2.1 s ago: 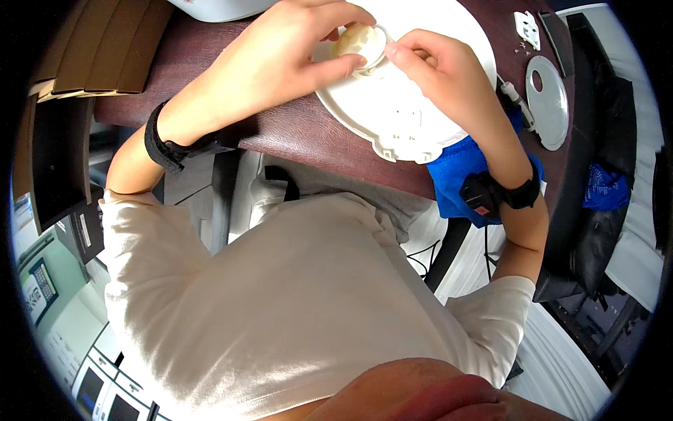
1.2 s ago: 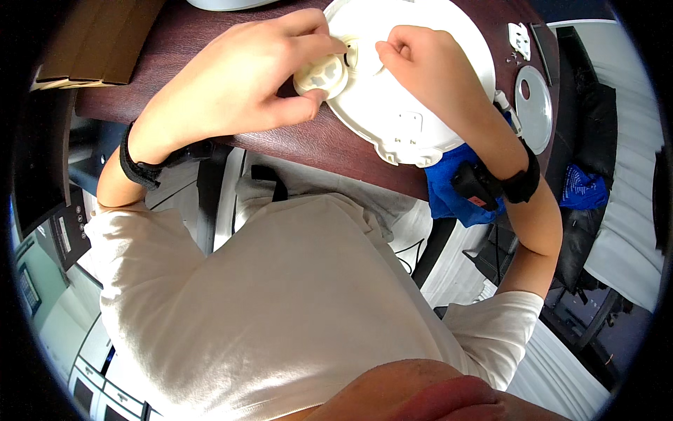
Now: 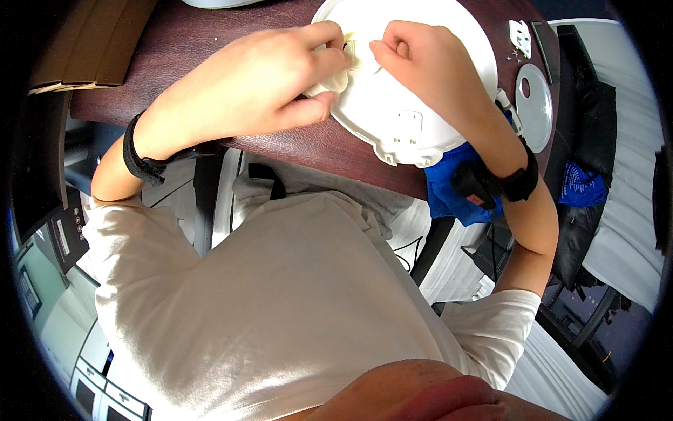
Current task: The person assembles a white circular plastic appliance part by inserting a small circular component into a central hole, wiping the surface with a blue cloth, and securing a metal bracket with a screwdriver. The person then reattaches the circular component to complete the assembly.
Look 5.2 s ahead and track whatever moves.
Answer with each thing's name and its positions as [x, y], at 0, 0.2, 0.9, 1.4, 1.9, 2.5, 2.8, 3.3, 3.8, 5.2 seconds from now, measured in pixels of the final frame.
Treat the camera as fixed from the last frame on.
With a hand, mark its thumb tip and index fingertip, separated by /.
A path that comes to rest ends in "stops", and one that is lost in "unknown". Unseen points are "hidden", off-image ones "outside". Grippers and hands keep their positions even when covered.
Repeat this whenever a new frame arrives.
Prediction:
small cream round plastic valve cap: [327, 78] [327, 76] [329, 74] [320, 76] [313, 79] [317, 67] [336, 36] outside [451, 15] [449, 18]
translucent white sealing ring: [362, 56] [362, 55] [364, 53] [364, 52] [366, 53] [367, 53] [369, 47] [455, 13] [468, 17] [450, 17]
left hand: [316, 91]/[334, 64] [317, 89]/[334, 61] [318, 87]/[339, 58] [308, 93]/[333, 58] [303, 95]/[328, 61] [316, 80]/[349, 48] [330, 51]/[355, 16] outside outside/[457, 10] outside/[465, 23]
right hand: [377, 47]/[397, 59] [374, 46]/[396, 57] [378, 43]/[397, 60] [379, 43]/[398, 58] [380, 46]/[399, 58] [378, 47]/[404, 61] [379, 47]/[402, 69] [488, 7]/[462, 38] [489, 51]/[482, 6] [417, 58]/outside

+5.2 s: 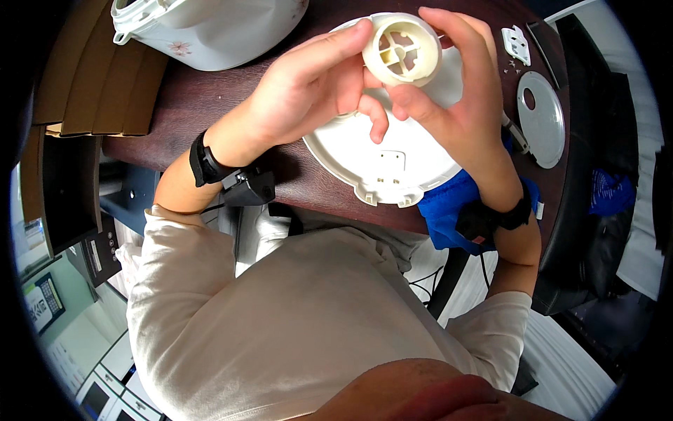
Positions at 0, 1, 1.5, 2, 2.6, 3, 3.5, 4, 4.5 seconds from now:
small cream round plastic valve cap: [402, 51] [389, 68] [374, 54] [342, 91] [345, 91] [347, 93] [338, 89] [335, 89] [343, 89]
translucent white sealing ring: [403, 49] [389, 68] [374, 55] [347, 94] [350, 94] [352, 95] [343, 92] [346, 91] [349, 91]
left hand: [350, 8]/[426, 49] [334, 18]/[431, 56] [336, 9]/[407, 41] [338, 110]/[360, 74] [331, 112]/[364, 72] [332, 104]/[353, 69] [350, 103]/[331, 73] [352, 94]/[317, 74] [342, 101]/[354, 67]
right hand: [382, 99]/[421, 18] [378, 105]/[410, 31] [379, 96]/[413, 22] [406, 56]/[425, 19] [388, 77]/[398, 80] [386, 75]/[395, 82] [385, 74]/[398, 88] stops

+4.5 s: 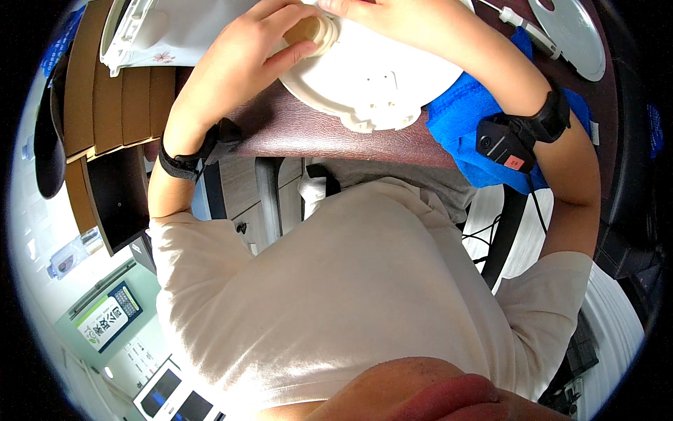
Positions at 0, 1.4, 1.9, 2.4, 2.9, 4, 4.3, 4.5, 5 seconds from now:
left hand: [313, 45]/[314, 11] [309, 49]/[320, 18] [323, 43]/[312, 16] [317, 56]/[324, 0] [311, 59]/[327, 11] [307, 48]/[320, 12] [306, 48]/[311, 11] [309, 44]/[312, 12] [314, 46]/[314, 12]
right hand: [334, 1]/[364, 11] [328, 2]/[350, 12] [329, 1]/[355, 9] [337, 8]/[358, 11] [353, 35]/[355, 29] [354, 28]/[356, 26] [352, 30]/[354, 27] [352, 31]/[355, 28] [355, 19]/[359, 20]

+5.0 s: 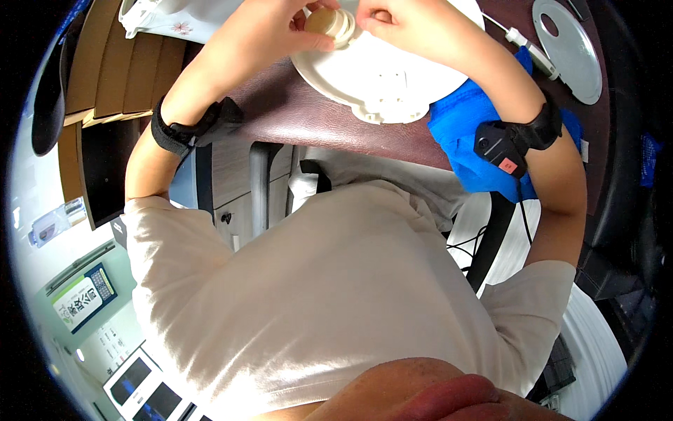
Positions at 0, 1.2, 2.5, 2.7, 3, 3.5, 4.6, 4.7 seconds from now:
small cream round plastic valve cap: [329, 27] [284, 13] [219, 59] [219, 59] [219, 59] [219, 59] hidden hidden
translucent white sealing ring: [338, 29] [340, 23] [338, 31] [341, 30] [342, 32] [338, 31] [344, 9] [344, 8]
left hand: [328, 41]/[333, 9] [288, 26]/outside [311, 70]/[320, 31] [310, 71]/[319, 37] [307, 76]/[316, 40] [306, 82]/[303, 51] [310, 49]/[314, 8] [310, 47]/[314, 9]
right hand: [370, 21]/[374, 23] [361, 25]/[368, 25] [362, 28]/[389, 36] [369, 24]/[392, 34] [372, 26]/[395, 32] [376, 29]/[399, 32] [372, 0]/[389, 15] outside/[388, 14]

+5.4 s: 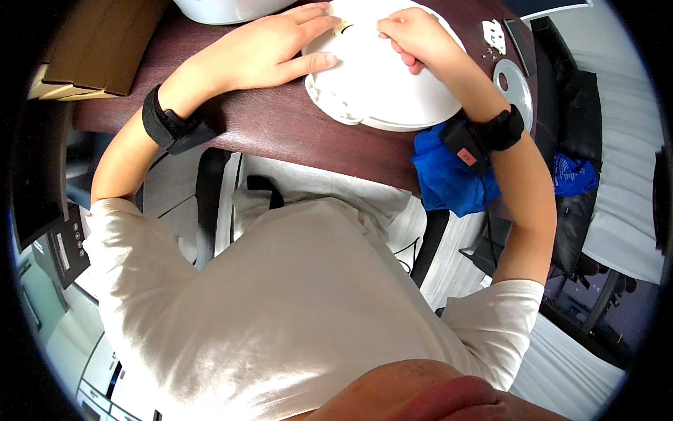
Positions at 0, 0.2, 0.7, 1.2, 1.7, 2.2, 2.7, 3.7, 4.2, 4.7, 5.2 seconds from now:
small cream round plastic valve cap: hidden hidden hidden hidden hidden hidden hidden hidden [254, 49] outside [441, 10]
translucent white sealing ring: [360, 29] [358, 29] [365, 26] [354, 33] [347, 40] [347, 45] [346, 54] [355, 56] [382, 63] [383, 41] [403, 22]
large white round plastic appliance lid: [385, 62] [385, 62] [389, 63] [385, 64] [385, 70] [385, 71] [385, 77] [390, 73] stops
left hand: [332, 58]/[335, 19] [332, 60]/[336, 19] [347, 45]/[351, 21] [315, 30]/[341, 15] [307, 42]/[330, 28] [298, 55]/[321, 44] [307, 65]/[321, 53] [318, 58]/[338, 37] [251, 62]/[266, 25] [354, 33]/outside [392, 33]/outside
right hand: [374, 24]/[381, 41] [375, 25]/[380, 39] [376, 19]/[376, 21] [371, 28]/[368, 25] [364, 31]/[361, 26] [364, 33]/[356, 23] [365, 61]/[362, 50] [378, 66]/[381, 57] [400, 58]/[395, 49] [421, 34]/[399, 29] [435, 17]/[420, 11]

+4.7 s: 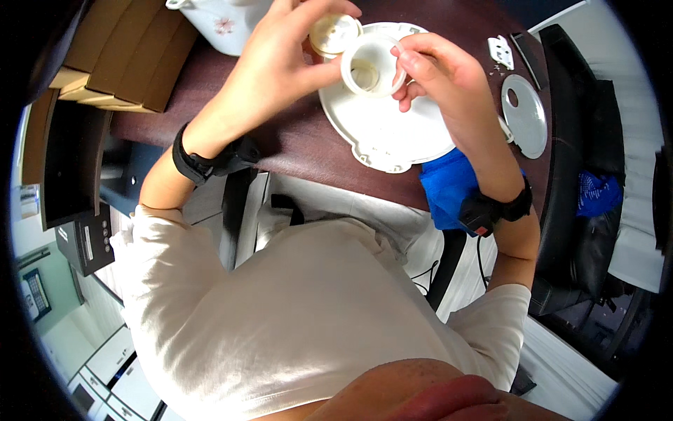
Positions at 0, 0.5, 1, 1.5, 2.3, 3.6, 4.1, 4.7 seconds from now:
small cream round plastic valve cap: [334, 34] [397, 40] [391, 46] [386, 43] [388, 51] [388, 52] [358, 73] [359, 74]
translucent white sealing ring: [373, 66] [396, 47] [392, 46] [388, 46] [391, 53] [391, 53] [360, 75] [360, 76]
left hand: [350, 62]/[359, 12] [384, 58]/[411, 18] [377, 34]/[394, 18] [370, 36]/[384, 17] [374, 43]/[386, 29] [372, 41]/[386, 25] [342, 81]/[360, 54] [338, 88]/[347, 68]
right hand: [404, 56]/[388, 54] [423, 39]/[412, 35] [419, 40]/[406, 40] [412, 45]/[402, 43] [411, 55]/[419, 31] [375, 88]/[408, 26] [407, 51]/[425, 28] [415, 45]/[418, 37]

